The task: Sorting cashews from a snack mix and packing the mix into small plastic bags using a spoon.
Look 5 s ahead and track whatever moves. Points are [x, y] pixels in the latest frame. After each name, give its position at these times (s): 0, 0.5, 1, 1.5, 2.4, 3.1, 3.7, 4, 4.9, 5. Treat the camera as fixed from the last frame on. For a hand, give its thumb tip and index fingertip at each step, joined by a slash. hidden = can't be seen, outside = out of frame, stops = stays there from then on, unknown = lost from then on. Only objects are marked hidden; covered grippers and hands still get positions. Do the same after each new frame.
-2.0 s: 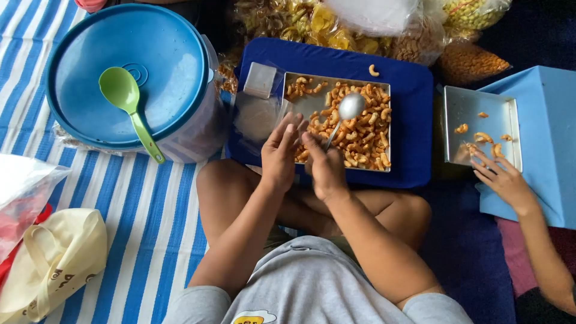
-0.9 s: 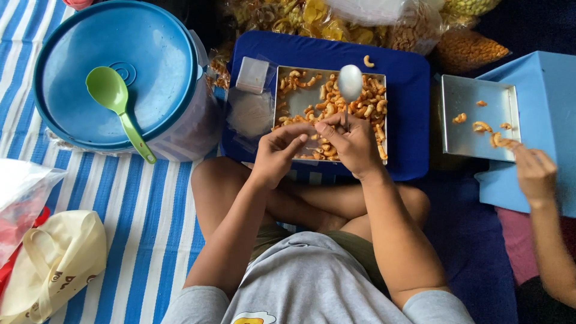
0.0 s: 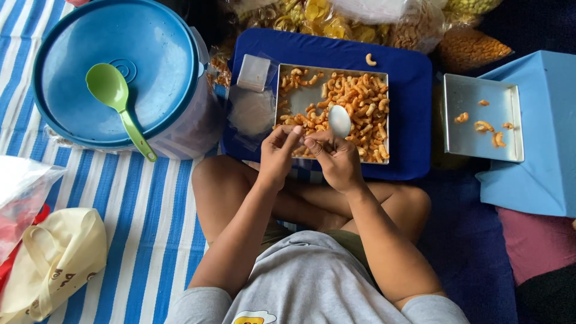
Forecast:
metal spoon: [338, 131] [353, 125] [357, 125] [360, 124] [352, 113] [338, 114] [346, 111] [349, 115] [340, 117] [344, 118]
small clear plastic bag: [303, 146] [308, 151] [309, 152] [309, 151] [311, 149] [311, 150] [327, 143] [332, 150] [322, 145] [320, 144]
left hand: [302, 127]/[304, 134] [313, 137]/[305, 140] [316, 141]/[310, 137] [314, 139]/[308, 136] [315, 143]/[311, 132] [310, 139]/[313, 134] [328, 150]/[325, 135] [330, 153]/[326, 140] [315, 146]/[311, 125] [312, 143]/[309, 126]
right hand: [304, 141]/[304, 140] [316, 133]/[310, 136] [321, 137]/[316, 141] [323, 134]/[317, 141] [317, 131]/[318, 132] [315, 149]/[316, 145] [327, 139]/[326, 147] [330, 144]/[331, 152] [318, 138]/[320, 142] [322, 139]/[326, 142]

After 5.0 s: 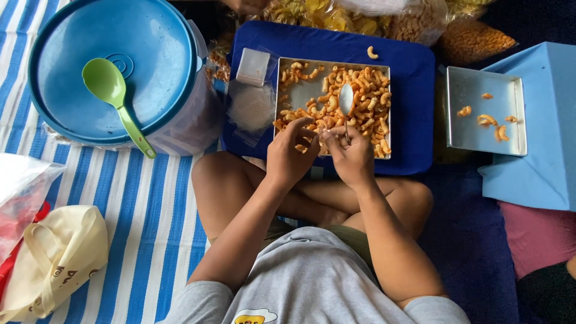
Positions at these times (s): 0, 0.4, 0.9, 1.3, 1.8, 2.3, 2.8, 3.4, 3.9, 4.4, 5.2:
metal spoon: [346, 112] [367, 115] [337, 116] [334, 143] [324, 143] [334, 135] [328, 145] [335, 151] [380, 128] [372, 148] [351, 145]
small clear plastic bag: [321, 140] [312, 142] [297, 132] [301, 132] [302, 131] [295, 132] [304, 133] [309, 141] [305, 131] [309, 133] [318, 136]
left hand: [313, 138]/[310, 120] [293, 134]/[319, 124] [278, 116]/[293, 100] [282, 121]/[296, 99] [275, 119]/[296, 99] [265, 118]/[289, 97] [266, 119]/[297, 96] [286, 126]/[306, 104] [303, 130]/[299, 113] [307, 126]/[304, 125] [310, 132]/[308, 123]
right hand: [323, 134]/[327, 137] [326, 135]/[327, 139] [347, 143]/[351, 130] [360, 150]/[353, 146] [347, 154]/[339, 144] [359, 144]/[345, 131] [349, 157]/[340, 141] [345, 155]/[337, 141] [393, 166]/[391, 157] [403, 159]/[390, 166] [381, 153]/[367, 158]

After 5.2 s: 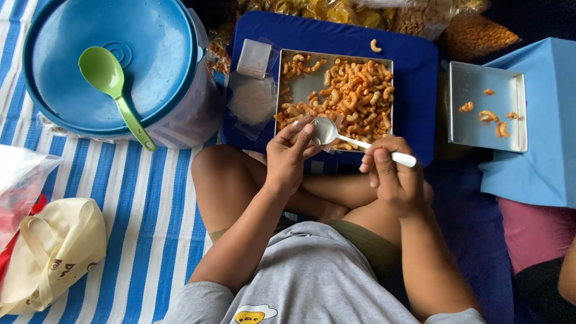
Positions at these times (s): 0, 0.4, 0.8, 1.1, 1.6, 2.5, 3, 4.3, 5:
metal spoon: [351, 141] [339, 138] [330, 141] [317, 150] [317, 133] [312, 94] [328, 90] [338, 98] [333, 93]
small clear plastic bag: [317, 131] [316, 135] [313, 134] [305, 134] [283, 127] [249, 128] [267, 114] [299, 106] [315, 118]
left hand: [309, 128]/[307, 118] [310, 134]/[314, 128] [287, 120]/[305, 113] [291, 116]/[295, 117] [268, 111]/[271, 115] [234, 111]/[236, 119] [253, 98]/[255, 106] [277, 94]/[283, 95] [294, 105]/[314, 102]
right hand: [381, 149]/[367, 155] [371, 146]/[357, 140] [349, 153]/[337, 148] [330, 162]/[319, 157] [343, 149]/[329, 145] [315, 82]/[308, 91] [353, 72]/[340, 82] [367, 78]/[349, 91] [332, 63]/[334, 90]

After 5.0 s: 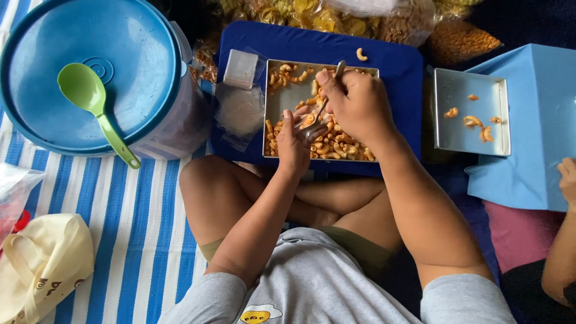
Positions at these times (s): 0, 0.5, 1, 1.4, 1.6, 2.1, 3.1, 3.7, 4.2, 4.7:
metal spoon: [324, 102] [327, 100] [340, 93] [337, 83] [323, 80] [293, 75] [322, 85] [308, 92] [298, 103] [321, 88]
small clear plastic bag: [307, 124] [303, 125] [299, 120] [268, 117] [238, 117] [230, 128] [266, 118] [274, 118] [230, 126] [248, 119]
left hand: [285, 112]/[306, 107] [274, 114]/[299, 108] [270, 112]/[295, 101] [240, 110]/[259, 102] [218, 113]/[230, 106] [211, 122]/[221, 123] [243, 105]/[260, 106] [253, 109]/[267, 103] [208, 120]/[220, 116] [229, 113]/[240, 109]
right hand: [322, 72]/[325, 98] [344, 62]/[340, 83] [379, 53]/[363, 77] [383, 58]/[367, 68] [340, 70]/[337, 76] [312, 67]/[306, 72] [349, 62]/[339, 73] [323, 75]/[322, 82] [308, 88]/[306, 95] [345, 64]/[337, 75]

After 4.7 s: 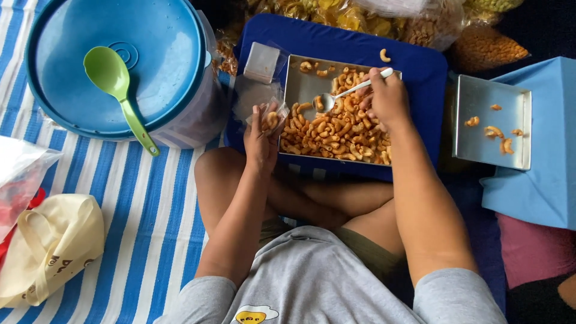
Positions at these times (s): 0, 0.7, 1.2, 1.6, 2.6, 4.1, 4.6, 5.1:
metal spoon: [347, 92] [336, 106] [358, 103] [351, 100] [335, 103] [355, 87] [341, 95] [326, 79]
small clear plastic bag: [272, 117] [312, 125] [310, 117] [320, 113] [266, 119] [312, 110] [311, 115] [251, 125]
left hand: [255, 109]/[265, 106] [301, 106]/[310, 110] [293, 97]/[307, 107] [289, 98]/[312, 98] [247, 104]/[259, 105] [290, 105]/[304, 101] [296, 105]/[307, 102] [230, 121]/[245, 116]
right hand: [375, 70]/[365, 81] [363, 84]/[351, 96] [391, 85]/[377, 97] [374, 74]/[369, 87] [349, 88]/[345, 96] [378, 65]/[377, 72] [361, 75]/[356, 87] [350, 76]/[342, 77]

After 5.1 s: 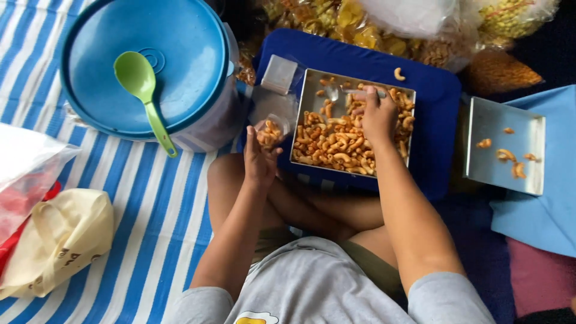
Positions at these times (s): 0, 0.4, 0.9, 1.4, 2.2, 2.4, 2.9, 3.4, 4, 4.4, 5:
metal spoon: [347, 91] [350, 103] [360, 109] [392, 139] [413, 141] [416, 153] [420, 150] [426, 147] [418, 162] [406, 164] [418, 159]
small clear plastic bag: [269, 132] [270, 136] [279, 136] [279, 138] [285, 140] [288, 140] [289, 141] [290, 141] [289, 144] [291, 141] [305, 140]
left hand: [249, 127]/[264, 122] [251, 128]/[263, 128] [262, 126]/[270, 129] [264, 128]/[272, 129] [270, 133]/[276, 132] [272, 133]/[281, 132] [274, 134]/[282, 134] [274, 134]/[284, 133] [275, 133]/[285, 132] [277, 131]/[285, 130] [289, 129]/[297, 126]
right hand: [371, 90]/[363, 90] [362, 91]/[355, 99] [389, 91]/[378, 101] [405, 103]/[407, 120] [428, 104]/[431, 122] [432, 122]/[434, 138] [431, 125]/[434, 140] [433, 149]/[432, 156] [433, 162]/[426, 169] [431, 156]/[415, 165] [449, 155]/[431, 160]

